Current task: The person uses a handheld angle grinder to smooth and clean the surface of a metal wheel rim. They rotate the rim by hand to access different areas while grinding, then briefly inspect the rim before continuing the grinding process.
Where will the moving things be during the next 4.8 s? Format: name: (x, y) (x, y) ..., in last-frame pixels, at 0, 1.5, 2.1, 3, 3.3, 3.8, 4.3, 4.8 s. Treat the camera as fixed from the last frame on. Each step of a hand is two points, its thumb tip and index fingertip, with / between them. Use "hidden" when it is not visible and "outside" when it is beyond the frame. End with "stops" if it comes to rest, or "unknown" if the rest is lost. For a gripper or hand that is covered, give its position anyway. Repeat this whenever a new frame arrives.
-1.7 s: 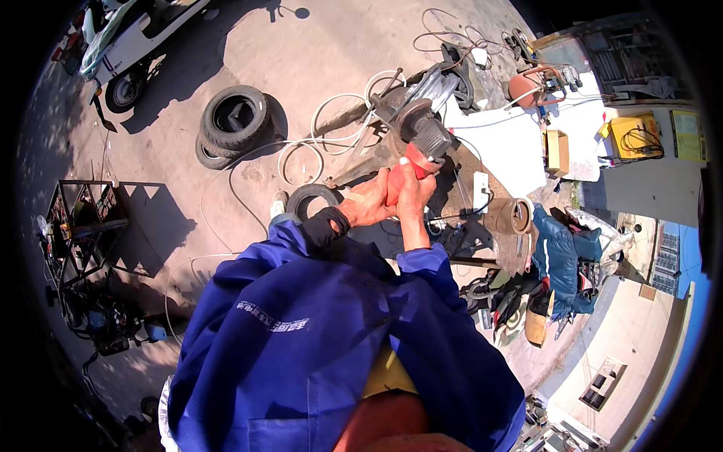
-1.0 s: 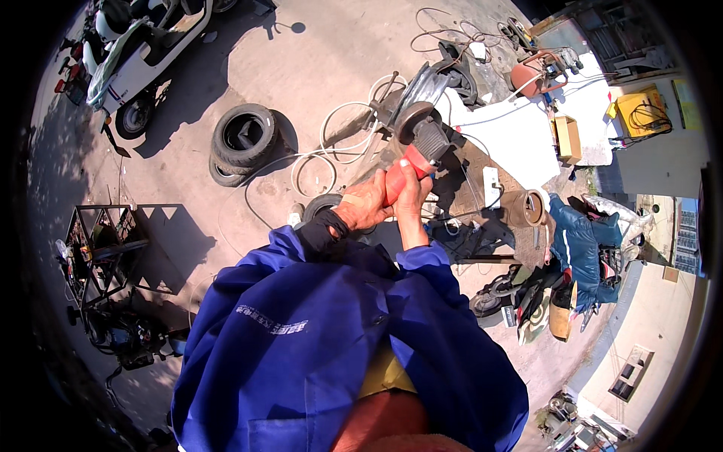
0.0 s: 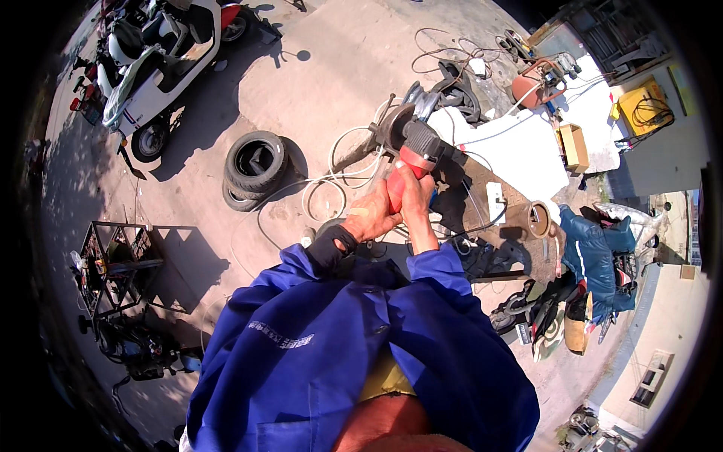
red angle grinder: (413, 158) (425, 135) (410, 168) (388, 183) (386, 174) (388, 166) stops
left hand: (403, 217)/(383, 191) (417, 199)/(395, 168) (402, 226)/(381, 201) (390, 230)/(370, 208) (390, 222)/(368, 199) (392, 216)/(368, 192) stops
right hand: (400, 164)/(402, 162) (412, 140)/(414, 139) (396, 177)/(397, 175) (380, 191)/(381, 185) (378, 185)/(380, 175) (380, 175)/(379, 168) stops

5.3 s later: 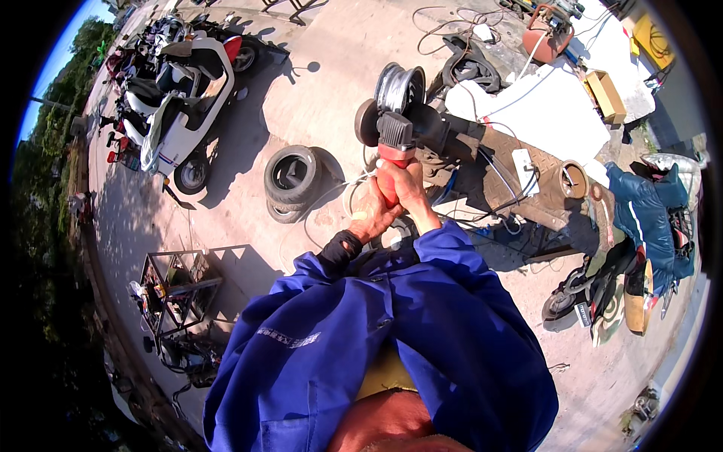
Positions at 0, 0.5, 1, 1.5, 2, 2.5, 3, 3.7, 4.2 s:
red angle grinder: (393, 150) (391, 147) (393, 139) (393, 138) (389, 144) (390, 144) (389, 153) (392, 151) (397, 125)
left hand: (404, 205)/(380, 183) (402, 202)/(377, 180) (399, 197)/(373, 174) (397, 197)/(372, 174) (401, 201)/(373, 178) (401, 203)/(374, 184) (396, 210)/(372, 188) (392, 210)/(372, 187) (401, 188)/(374, 166)
right hand: (383, 162)/(384, 159) (379, 159)/(383, 153) (380, 150)/(384, 147) (379, 147)/(383, 143) (377, 154)/(381, 153) (376, 154)/(380, 156) (377, 163)/(380, 161) (378, 162)/(381, 157) (382, 134)/(385, 136)

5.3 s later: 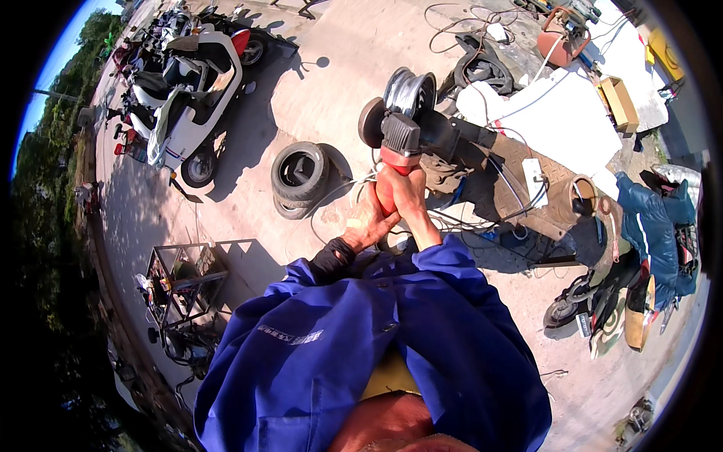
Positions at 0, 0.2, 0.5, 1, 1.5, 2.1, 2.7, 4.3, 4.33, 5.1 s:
red angle grinder: (398, 155) (399, 136) (396, 128) (396, 117) (388, 155) (392, 154) (393, 142) (428, 128) (428, 129) (411, 167)
left hand: (403, 213)/(377, 187) (404, 200)/(375, 176) (400, 194)/(372, 175) (402, 185)/(370, 167) (397, 213)/(367, 191) (402, 214)/(372, 191) (399, 203)/(370, 180) (435, 191)/(405, 164) (433, 194)/(404, 167) (423, 219)/(398, 196)
right hand: (385, 167)/(387, 162) (384, 148)/(386, 145) (380, 140)/(385, 138) (380, 128)/(382, 130) (376, 164)/(379, 161) (377, 165)/(381, 162) (377, 153)/(382, 151) (417, 136)/(422, 135) (416, 139)/(420, 138) (400, 180)/(404, 170)

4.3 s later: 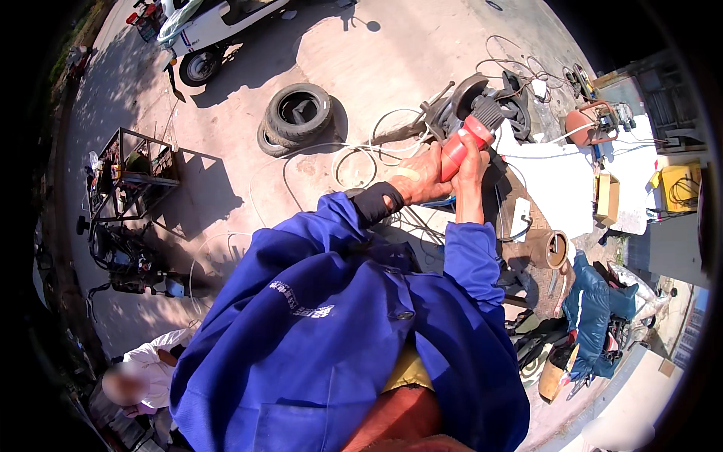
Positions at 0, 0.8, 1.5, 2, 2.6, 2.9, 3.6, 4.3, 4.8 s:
red angle grinder: (476, 130) (439, 154) (428, 150) (422, 156) (417, 166) (417, 167) (415, 164) (418, 157) (428, 142)
left hand: (455, 185)/(438, 150) (428, 203)/(413, 173) (422, 201)/(404, 169) (417, 204)/(397, 171) (415, 210)/(394, 180) (416, 212)/(394, 182) (414, 211)/(394, 179) (419, 206)/(393, 174) (424, 196)/(402, 167)
right hand: (462, 133)/(462, 134) (426, 160)/(430, 154) (417, 159)/(420, 151) (414, 163)/(414, 152) (410, 172)/(411, 163) (408, 173)/(411, 164) (410, 172)/(414, 162) (414, 166)/(416, 155) (424, 155)/(424, 142)

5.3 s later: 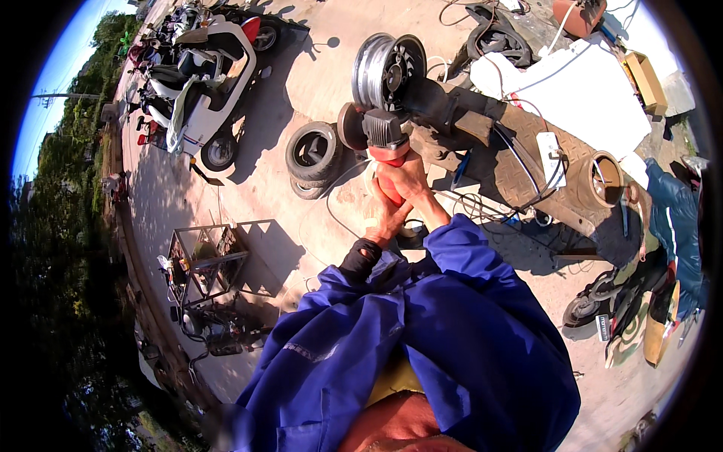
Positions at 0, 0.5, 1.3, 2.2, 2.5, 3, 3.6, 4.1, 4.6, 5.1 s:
red angle grinder: (385, 149) (389, 152) (443, 100) (497, 145) (492, 136) (425, 113) (344, 117) (247, 94) (261, 53) outside
left hand: (416, 199)/(384, 179) (417, 203)/(384, 181) (390, 168)/(376, 133) (387, 128)/(374, 87) (387, 136)/(375, 96) (403, 205)/(393, 160) (345, 194)/(335, 164) (251, 150)/(248, 128) (252, 106)/(255, 84) (300, 19)/outside
right hand: (377, 164)/(381, 149) (378, 165)/(383, 154) (433, 103)/(432, 92) (492, 142)/(487, 131) (483, 138)/(480, 127) (406, 122)/(413, 113) (316, 130)/(328, 124) (223, 106)/(238, 97) (233, 60)/(249, 54) outside

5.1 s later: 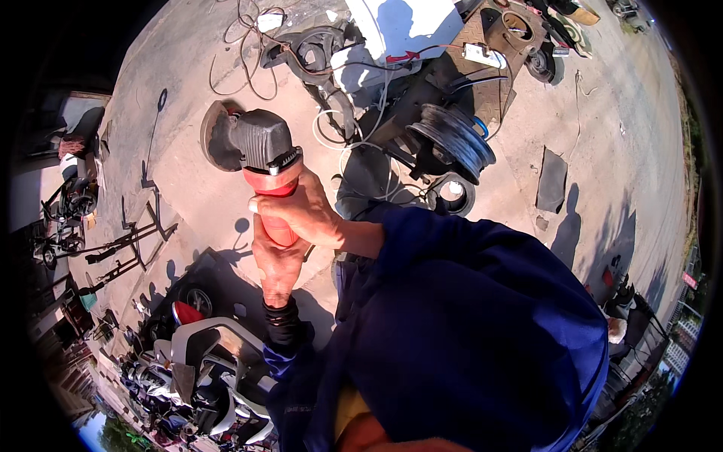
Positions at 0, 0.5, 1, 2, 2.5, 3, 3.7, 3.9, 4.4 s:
red angle grinder: (269, 173) (417, 155) (464, 195) (403, 156) (403, 157) (408, 165) (380, 141) (395, 146) (428, 164)
left hand: (308, 228)/(271, 203) (352, 195)/(354, 159) (388, 188)/(409, 160) (335, 142)/(357, 118) (336, 145)/(357, 119) (344, 155)/(364, 128) (322, 131)/(345, 110) (330, 134)/(357, 115) (359, 152)/(386, 132)
right hand: (258, 206)/(260, 183) (394, 151)/(391, 146) (458, 185)/(451, 176) (393, 137)/(399, 140) (392, 137)/(400, 138) (395, 146)/(402, 148) (369, 121)/(383, 126) (384, 126)/(395, 130) (420, 144)/(424, 148)

